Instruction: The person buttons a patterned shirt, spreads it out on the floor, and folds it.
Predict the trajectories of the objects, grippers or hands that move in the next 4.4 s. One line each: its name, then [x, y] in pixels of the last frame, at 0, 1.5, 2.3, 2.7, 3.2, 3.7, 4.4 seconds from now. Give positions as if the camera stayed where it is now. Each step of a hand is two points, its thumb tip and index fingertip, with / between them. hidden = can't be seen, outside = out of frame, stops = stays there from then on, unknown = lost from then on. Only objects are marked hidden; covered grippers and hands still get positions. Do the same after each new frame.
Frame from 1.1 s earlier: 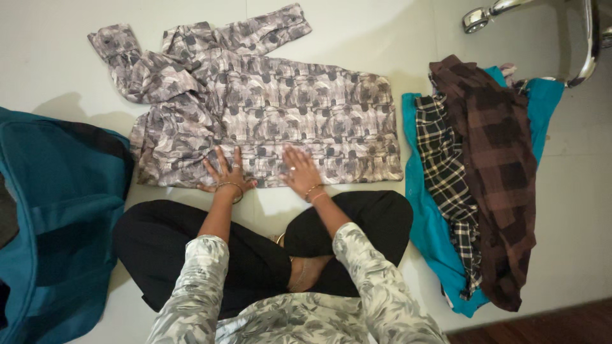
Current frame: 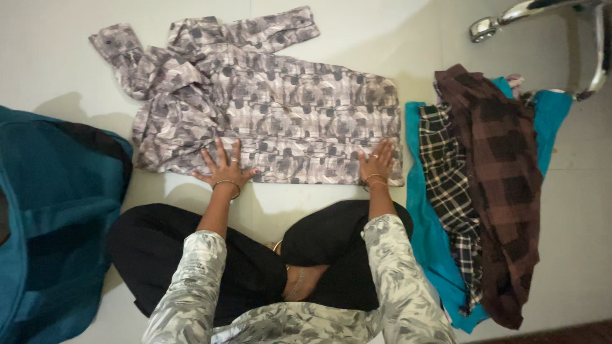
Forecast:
left hand: [259, 170]/[237, 141] [240, 153]/[217, 140] [203, 147]/[171, 152] [180, 130]/[159, 151] [179, 79]/[187, 83] [180, 80]/[190, 85] [200, 83]/[180, 73]
right hand: [360, 152]/[385, 139] [323, 164]/[349, 142] stops

